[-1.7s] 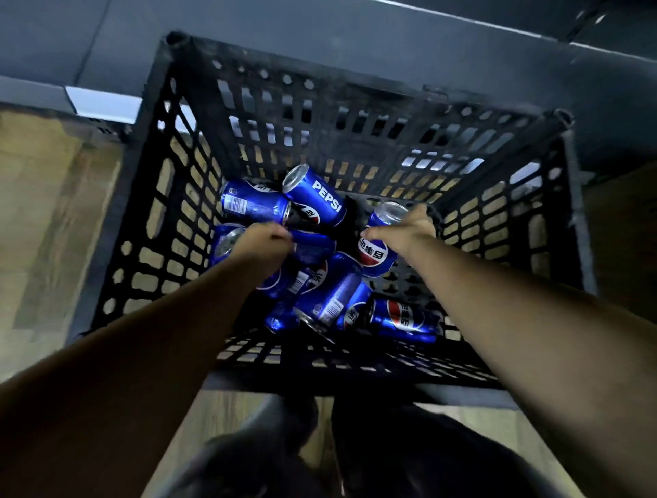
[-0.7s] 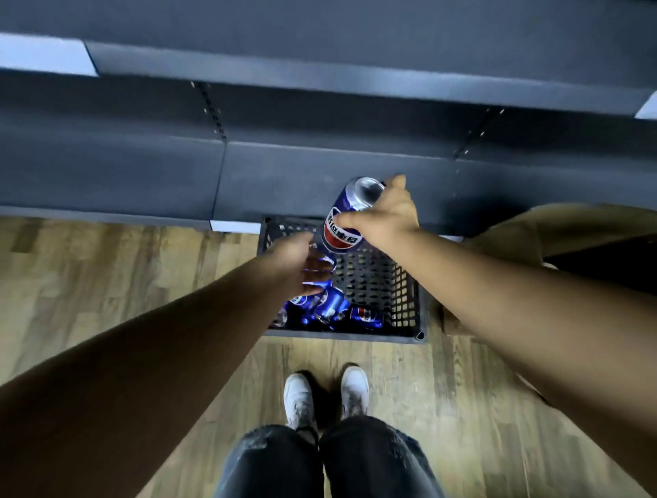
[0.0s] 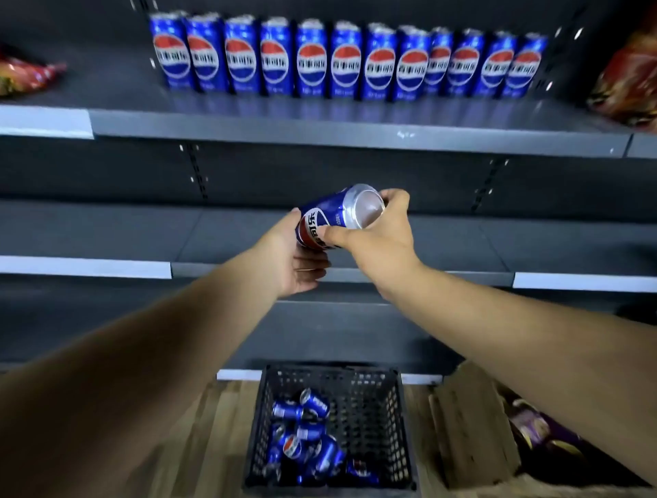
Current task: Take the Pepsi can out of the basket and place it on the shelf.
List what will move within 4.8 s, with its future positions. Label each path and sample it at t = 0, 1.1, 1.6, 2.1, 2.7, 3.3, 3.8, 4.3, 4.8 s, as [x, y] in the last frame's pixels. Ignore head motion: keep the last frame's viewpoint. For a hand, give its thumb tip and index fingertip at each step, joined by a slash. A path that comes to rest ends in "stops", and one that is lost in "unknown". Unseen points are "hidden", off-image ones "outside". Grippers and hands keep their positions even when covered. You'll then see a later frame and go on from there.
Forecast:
blue Pepsi can: [337, 217] [326, 128] [318, 147] [316, 136] [317, 130] [327, 127] [320, 103] [325, 118] [350, 107]
left hand: [305, 211]/[331, 255] [320, 56]/[305, 97] [320, 68]/[327, 101] [308, 13]/[320, 75] [342, 17]/[324, 60] outside/[352, 64] [348, 6]/[325, 48] [328, 22]/[348, 65] outside/[350, 61]
right hand: [318, 228]/[369, 197] [313, 197]/[348, 151] [309, 190]/[290, 182] [295, 191]/[291, 163] [282, 189]/[314, 142] [297, 177]/[303, 150] [287, 155]/[328, 122] [321, 157]/[294, 164] [324, 155]/[335, 145]

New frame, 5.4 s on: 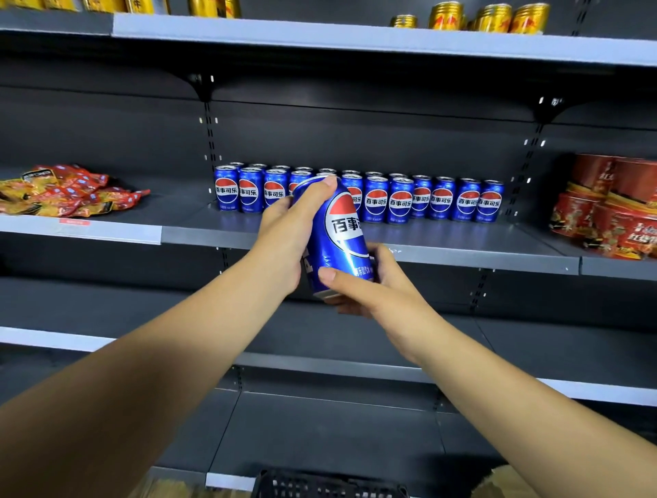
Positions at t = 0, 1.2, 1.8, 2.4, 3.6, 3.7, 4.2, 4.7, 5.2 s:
blue Pepsi can: [334, 238] [336, 243] [309, 250] [287, 256] [443, 204] [448, 205] [441, 215] [433, 211] [428, 207]
left hand: [336, 180]/[330, 197] [347, 182]/[353, 200] [314, 190]/[318, 207] [270, 183]/[297, 202] [419, 210]/[425, 208] [425, 212]/[432, 210] [428, 218]/[436, 215] [416, 225]/[417, 214] [408, 223]/[418, 222]
right hand: [310, 283]/[334, 252] [311, 269]/[332, 247] [280, 282]/[307, 253] [247, 289]/[284, 257] [433, 218]/[443, 205] [438, 218]/[449, 204] [433, 228]/[446, 213] [424, 229]/[436, 212] [419, 222]/[440, 203]

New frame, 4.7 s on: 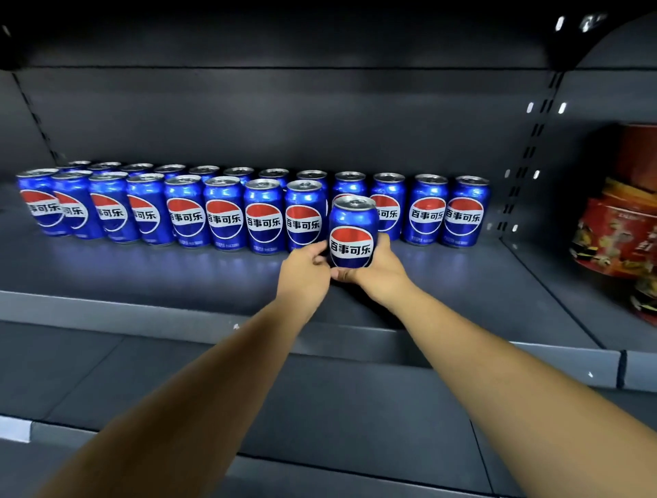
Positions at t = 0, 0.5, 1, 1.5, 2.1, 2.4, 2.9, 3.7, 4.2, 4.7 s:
blue Pepsi can: [352, 236] [351, 227] [350, 225] [347, 220] [347, 219] [347, 219] [347, 220] [341, 221] stops
left hand: [319, 262]/[329, 240] [312, 258]/[324, 257] [310, 265]/[325, 258] [302, 257]/[294, 240] [305, 260]/[301, 243] [311, 261]/[306, 243] [310, 261]/[317, 251] [232, 288]/[254, 280] [77, 446]/[82, 452] outside
right hand: [328, 272]/[358, 238] [324, 258]/[375, 219] [341, 263]/[367, 237] [344, 254]/[364, 243] [345, 252]/[365, 241] [344, 251]/[365, 241] [349, 256]/[366, 245] [255, 296]/[259, 257] [121, 464]/[108, 409] outside

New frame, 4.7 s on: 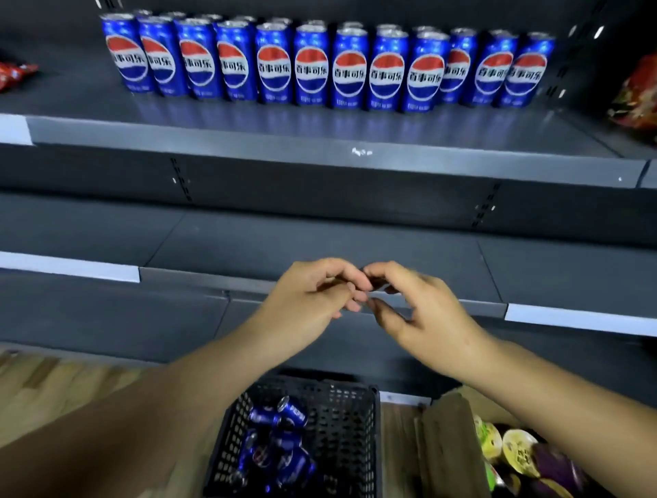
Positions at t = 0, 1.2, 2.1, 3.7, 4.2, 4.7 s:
left hand: [345, 286]/[374, 292] [226, 423]/[234, 427] [264, 473]/[266, 479] [285, 428]/[286, 429] unknown
right hand: [368, 303]/[354, 277] [289, 436]/[284, 423] [316, 481]/[314, 482] [316, 429]/[321, 431] [321, 434]/[322, 441] [302, 416]/[302, 421]

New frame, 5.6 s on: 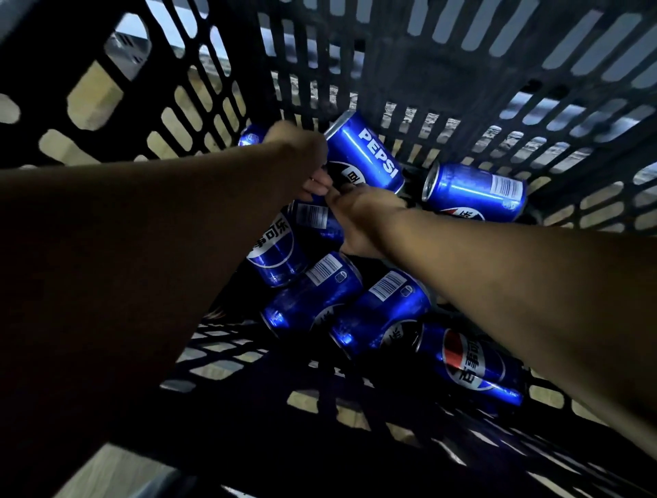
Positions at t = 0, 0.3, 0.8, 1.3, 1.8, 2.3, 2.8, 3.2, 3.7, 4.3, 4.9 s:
blue Pepsi can: [320, 221] [334, 220] [386, 174] hidden hidden hidden hidden hidden hidden hidden hidden
left hand: [312, 154]/[325, 175] [320, 154]/[328, 172] [316, 152]/[328, 161] unknown
right hand: [337, 241]/[324, 177] [343, 251]/[346, 200] [346, 229]/[377, 199] unknown

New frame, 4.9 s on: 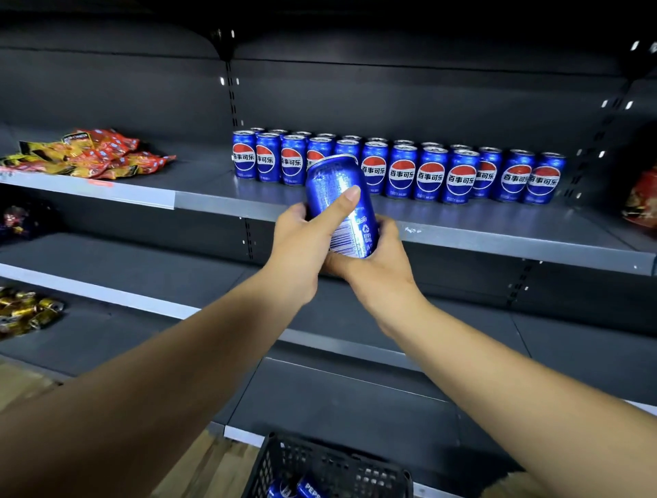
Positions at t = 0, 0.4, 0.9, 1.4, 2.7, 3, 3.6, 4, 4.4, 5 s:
blue Pepsi can: [342, 208] [323, 215] [315, 213] [315, 227] [302, 241] [300, 244] [297, 241] [338, 234] [405, 224] [494, 183]
left hand: [357, 193]/[345, 206] [325, 186]/[332, 202] [313, 171]/[319, 193] [330, 193]/[345, 216] [285, 198]/[338, 232] [280, 203]/[322, 228] [273, 215]/[304, 245] [310, 258]/[309, 259] [368, 247]/[370, 239] [453, 197]/[457, 194]
right hand: [309, 252]/[348, 219] [315, 240]/[302, 252] [291, 256]/[299, 252] [288, 281]/[295, 267] [283, 284]/[289, 265] [280, 281]/[294, 265] [273, 278]/[287, 254] [314, 268]/[329, 244] [380, 254]/[394, 231] [473, 207]/[484, 192]

